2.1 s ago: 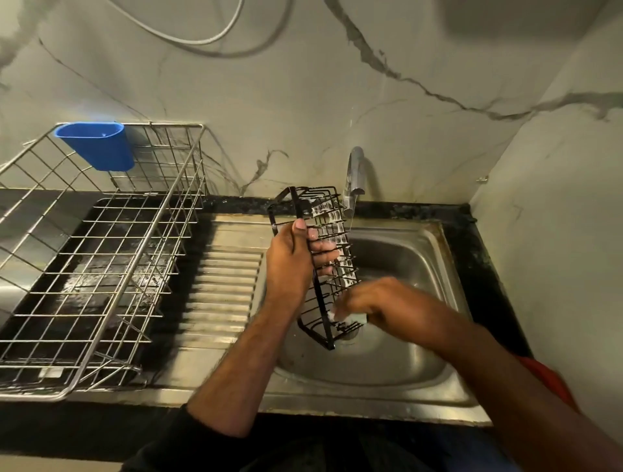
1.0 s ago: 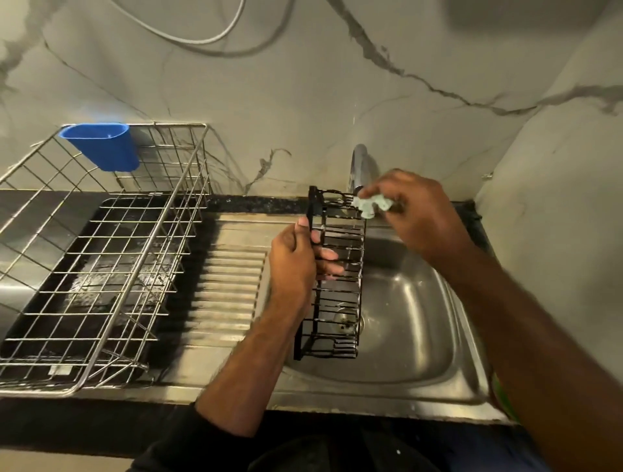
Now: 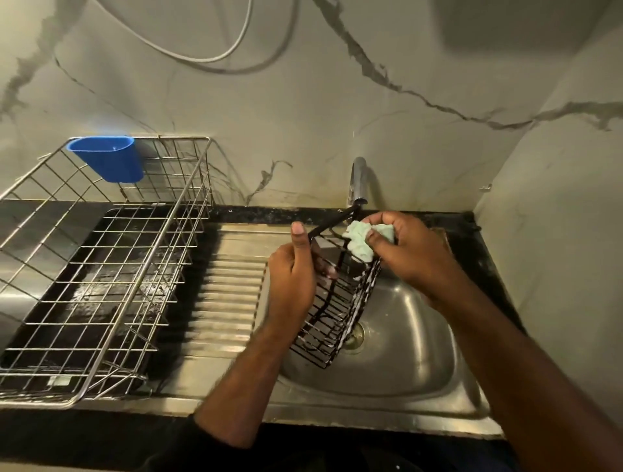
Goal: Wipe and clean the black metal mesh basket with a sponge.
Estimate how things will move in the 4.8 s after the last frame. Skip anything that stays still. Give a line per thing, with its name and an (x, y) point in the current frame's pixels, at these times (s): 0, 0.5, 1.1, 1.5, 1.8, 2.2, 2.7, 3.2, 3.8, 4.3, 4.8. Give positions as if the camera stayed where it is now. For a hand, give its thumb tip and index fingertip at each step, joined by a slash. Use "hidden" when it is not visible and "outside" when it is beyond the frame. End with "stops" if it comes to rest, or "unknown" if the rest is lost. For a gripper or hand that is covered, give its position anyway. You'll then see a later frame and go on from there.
black metal mesh basket: (336, 287) (343, 280) (343, 273) (344, 276) (349, 270) (353, 278) (342, 301) (342, 295) (350, 290) (342, 284) (349, 279)
pale green sponge: (366, 238) (387, 227) (387, 226) (347, 248) (396, 219) (381, 235) (376, 247) (364, 255) (335, 261) (364, 252) (408, 213)
left hand: (300, 224)/(330, 266) (313, 232)/(324, 262) (303, 230)/(300, 263) (307, 230)/(304, 260) (306, 230)/(302, 263) (315, 231)/(325, 264) (313, 240)/(310, 270) (300, 235)/(294, 253) (298, 244)/(293, 262) (286, 251)/(285, 260) (286, 253)/(286, 264)
right hand: (365, 232)/(359, 227) (394, 230)/(379, 214) (412, 231)/(384, 218) (373, 257)/(338, 249) (403, 225)/(393, 211) (380, 241)/(375, 227) (377, 250)/(365, 234) (376, 253)/(350, 245) (359, 278)/(324, 275) (373, 252)/(347, 243) (422, 224)/(404, 210)

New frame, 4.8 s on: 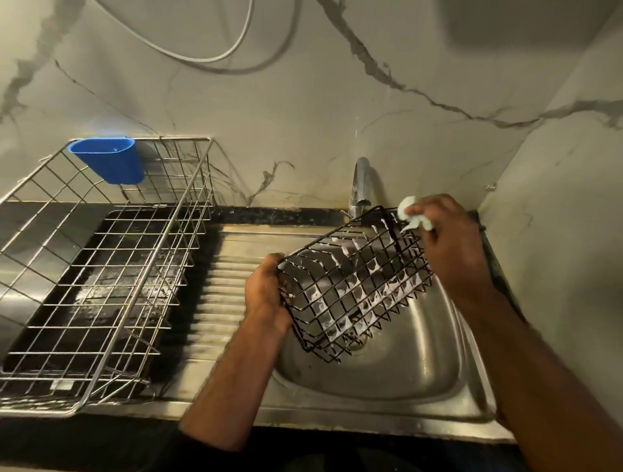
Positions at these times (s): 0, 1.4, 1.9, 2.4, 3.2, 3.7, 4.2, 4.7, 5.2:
black metal mesh basket: (352, 282) (358, 281) (371, 324) (354, 296) (353, 285) (367, 277) (346, 307) (359, 286) (362, 272)
pale green sponge: (413, 215) (417, 214) (356, 252) (387, 252) (378, 247) (409, 215) (358, 262) (384, 238) (407, 230)
left hand: (289, 256)/(289, 267) (275, 249)/(281, 274) (332, 230)/(358, 253) (327, 234)/(334, 263) (298, 232)/(297, 253) (310, 230)/(310, 271) (355, 226)/(353, 267) (330, 226)/(316, 263) (308, 230)/(298, 258)
right hand: (427, 226)/(408, 212) (426, 223)/(417, 204) (376, 246)/(350, 241) (394, 254)/(371, 237) (384, 254)/(364, 227) (416, 223)/(404, 230) (369, 260)/(363, 250) (405, 244)/(382, 230) (438, 240)/(412, 225)

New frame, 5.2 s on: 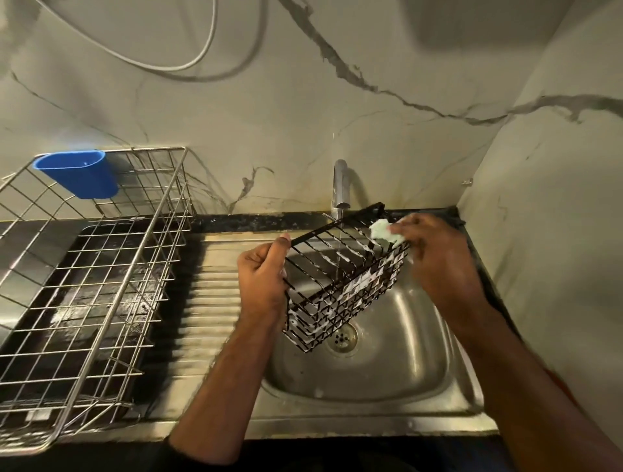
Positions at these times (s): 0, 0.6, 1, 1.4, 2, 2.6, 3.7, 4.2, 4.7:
black metal mesh basket: (343, 276) (344, 266) (359, 283) (356, 285) (345, 268) (352, 318) (381, 298) (390, 310) (381, 310)
pale green sponge: (386, 232) (379, 237) (403, 229) (387, 228) (388, 230) (349, 260) (452, 242) (383, 275) (425, 269)
left hand: (287, 238)/(277, 267) (285, 239)/(270, 255) (305, 240)/(285, 277) (301, 239)/(280, 276) (281, 238)/(276, 273) (326, 224)/(329, 274) (327, 248)/(312, 277) (363, 238)/(373, 263) (366, 244)/(349, 278)
right hand: (416, 240)/(390, 226) (396, 248)/(386, 233) (416, 225)/(395, 214) (414, 231)/(387, 222) (406, 250)/(365, 233) (359, 263)/(335, 250) (463, 257)/(449, 239) (405, 275)/(387, 264) (437, 276)/(414, 258)

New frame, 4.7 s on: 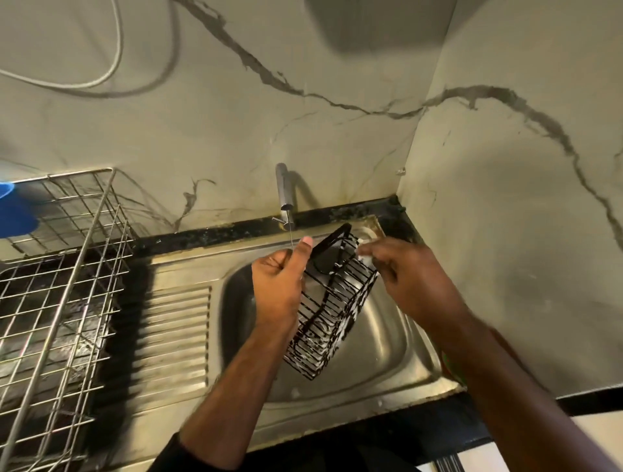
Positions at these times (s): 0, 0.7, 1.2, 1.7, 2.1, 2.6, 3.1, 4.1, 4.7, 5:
black metal mesh basket: (331, 300) (349, 297) (338, 296) (338, 293) (343, 297) (328, 317) (340, 309) (331, 290) (332, 290) (328, 279)
pale green sponge: (366, 255) (355, 297) (355, 266) (386, 235) (389, 248) (345, 276) (378, 258) (343, 272) (334, 263) (366, 241)
left hand: (309, 240)/(296, 275) (312, 236)/(303, 276) (304, 236)/(298, 263) (288, 232)/(302, 262) (287, 239)/(287, 265) (347, 248)/(338, 278) (308, 248)/(296, 274) (277, 257)/(270, 273) (275, 255)/(277, 260) (270, 260)/(273, 261)
right hand: (377, 260)/(355, 246) (343, 324)/(327, 305) (363, 270)/(340, 244) (393, 236)/(376, 216) (374, 244)/(366, 243) (334, 269)/(327, 279) (379, 262)/(369, 244) (367, 279)/(336, 266) (347, 279)/(326, 260) (374, 254)/(357, 240)

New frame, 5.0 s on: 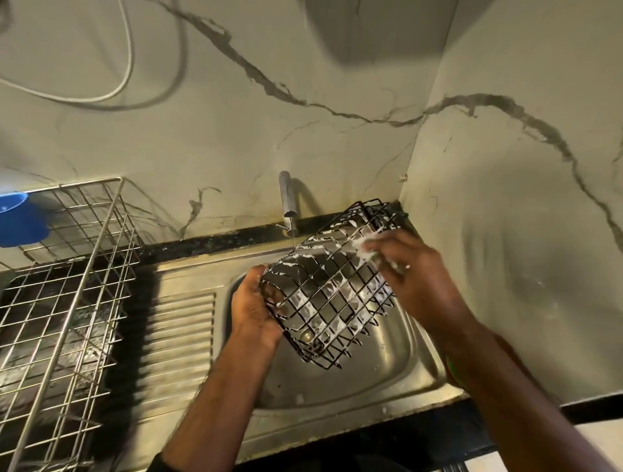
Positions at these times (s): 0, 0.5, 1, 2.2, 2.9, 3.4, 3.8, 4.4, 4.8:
black metal mesh basket: (331, 284) (334, 275) (330, 271) (334, 288) (331, 280) (337, 281) (341, 319) (330, 311) (334, 315)
pale green sponge: (368, 246) (390, 221) (375, 233) (383, 250) (412, 230) (408, 228) (342, 266) (348, 264) (362, 253)
left hand: (274, 266)/(276, 267) (268, 269)/(282, 268) (264, 272)/(269, 278) (270, 257)/(266, 281) (257, 261)/(253, 280) (262, 263)/(272, 282) (308, 252)/(327, 273) (297, 252)/(299, 282) (294, 253)/(292, 281)
right hand: (376, 260)/(360, 245) (399, 231)/(386, 216) (382, 245)/(369, 236) (397, 254)/(375, 240) (416, 242)/(404, 219) (411, 235)/(400, 222) (347, 271)/(349, 268) (370, 276)/(340, 261) (389, 265)/(360, 252)

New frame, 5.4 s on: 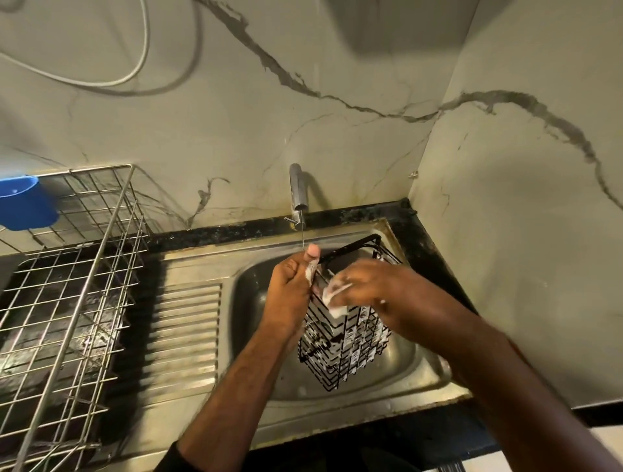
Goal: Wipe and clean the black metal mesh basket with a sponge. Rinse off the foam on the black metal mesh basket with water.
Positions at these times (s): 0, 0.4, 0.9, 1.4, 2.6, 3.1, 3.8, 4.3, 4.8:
black metal mesh basket: (346, 316) (348, 303) (348, 297) (345, 303) (392, 307) (315, 304) (282, 280) (289, 281) (300, 292)
pale green sponge: (336, 297) (405, 243) (378, 236) (369, 261) hidden (490, 362) (490, 362) hidden hidden
left hand: (317, 243)/(325, 275) (297, 245)/(296, 260) (283, 249)/(287, 260) (280, 261)/(286, 265) (340, 267)/(337, 270) (268, 269)/(270, 284) (262, 267)/(269, 279) (276, 263)/(284, 276) (289, 264)/(298, 271)
right hand: (357, 294)/(326, 298) (410, 255)/(389, 243) (385, 246)/(373, 226) (390, 275)/(374, 260) (456, 318)/(448, 306) (354, 291)/(346, 277) (312, 225)/(303, 231) (295, 220)/(296, 216) (288, 223)/(292, 228)

